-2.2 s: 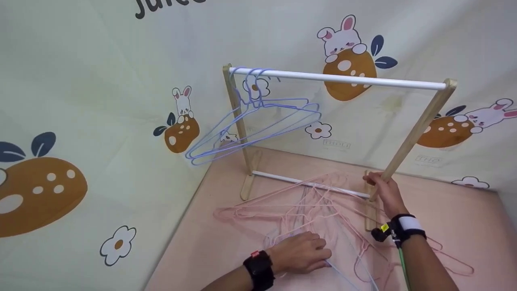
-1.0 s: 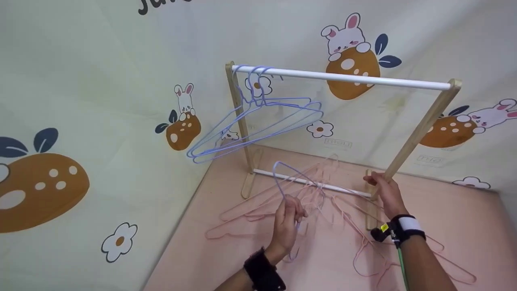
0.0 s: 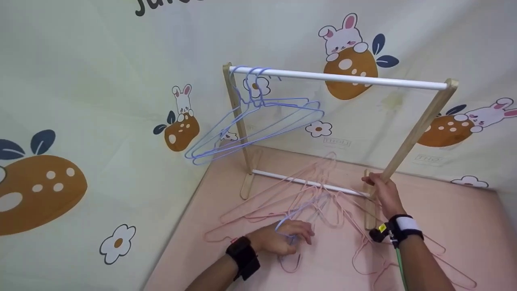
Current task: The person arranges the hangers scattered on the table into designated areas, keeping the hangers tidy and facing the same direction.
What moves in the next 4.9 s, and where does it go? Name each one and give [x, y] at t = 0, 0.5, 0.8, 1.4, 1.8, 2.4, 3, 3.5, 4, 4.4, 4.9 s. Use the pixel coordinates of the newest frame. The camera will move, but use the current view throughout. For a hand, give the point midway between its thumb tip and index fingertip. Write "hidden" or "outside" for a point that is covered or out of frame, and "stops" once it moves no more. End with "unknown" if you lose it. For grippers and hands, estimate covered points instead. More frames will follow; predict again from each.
blue wire hanger: [302, 217] [301, 225] [311, 229] [310, 219] [296, 218] [300, 218] [291, 205] [296, 212] [279, 182] [262, 146] [259, 141]
left hand: [299, 248] [294, 244] [304, 243] [323, 249] [321, 234] [333, 206] [328, 191] [332, 198] [311, 156] [290, 114] [279, 101]

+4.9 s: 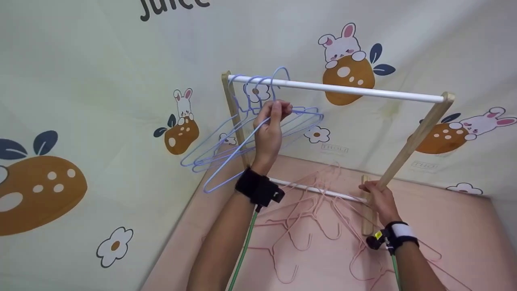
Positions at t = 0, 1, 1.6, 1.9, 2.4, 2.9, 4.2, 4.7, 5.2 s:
blue wire hanger: [258, 145] [263, 141] [273, 136] stops
pink wire hanger: [263, 229] [263, 229] [263, 229] [263, 229] [263, 229] [263, 229] [263, 229] [263, 228] [279, 235]
left hand: [279, 107] [282, 115] [282, 154] [275, 174] [239, 167] [246, 164] [248, 169] stops
right hand: [360, 187] [361, 188] [360, 190] [359, 191] [366, 193] [371, 198] [252, 244] [270, 246] [291, 242]

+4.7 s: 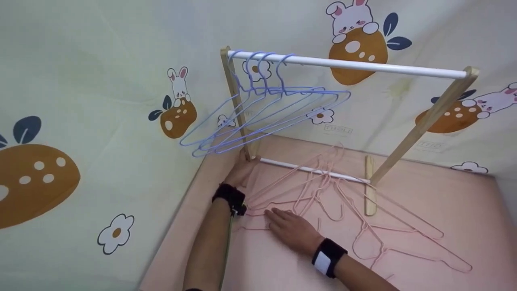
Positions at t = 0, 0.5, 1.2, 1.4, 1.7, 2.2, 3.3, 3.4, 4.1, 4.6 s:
pink wire hanger: [268, 212] [284, 219] [300, 218] [308, 222] [319, 229] [351, 235] [419, 151] stops
right hand: [274, 229] [295, 225] [322, 216] [329, 217] [336, 213] [353, 202] [410, 117] [411, 114] stops

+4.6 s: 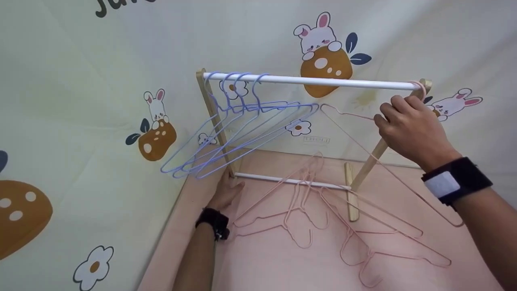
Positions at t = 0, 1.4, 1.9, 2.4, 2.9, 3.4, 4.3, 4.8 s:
pink wire hanger: [381, 238] [381, 238] [381, 238] [381, 238] [381, 238] [380, 235] [382, 222] [380, 215]
right hand: [380, 120] [343, 167] [344, 205] [353, 238] [345, 249] [343, 239] [354, 219] [358, 225]

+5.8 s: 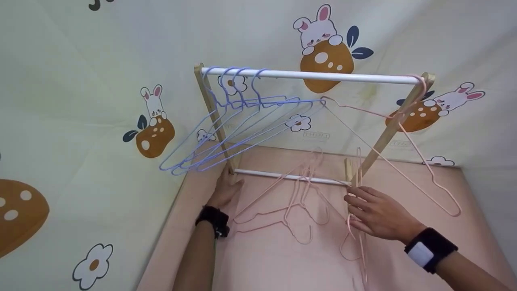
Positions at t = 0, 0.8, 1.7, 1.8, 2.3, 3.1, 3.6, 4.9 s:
pink wire hanger: [359, 218] [338, 216] [372, 137] [370, 134] [374, 147] [378, 138] [379, 136] [373, 141]
right hand: [346, 215] [343, 206] [382, 146] [379, 142] [364, 129] [372, 118] [373, 116] [367, 118]

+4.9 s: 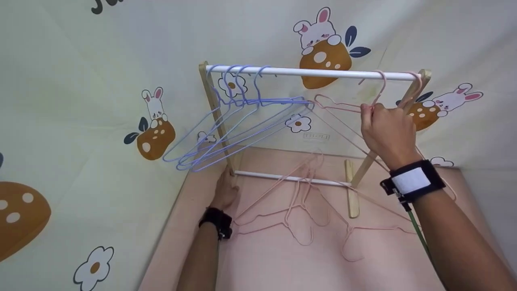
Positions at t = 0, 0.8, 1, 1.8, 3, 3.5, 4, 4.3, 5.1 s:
pink wire hanger: [279, 209] [279, 209] [279, 209] [279, 209] [279, 209] [279, 209] [279, 209] [279, 209] [287, 218]
right hand: [367, 117] [375, 120] [377, 119] [384, 122] [337, 192] [302, 212] [276, 215] [272, 217] [301, 212]

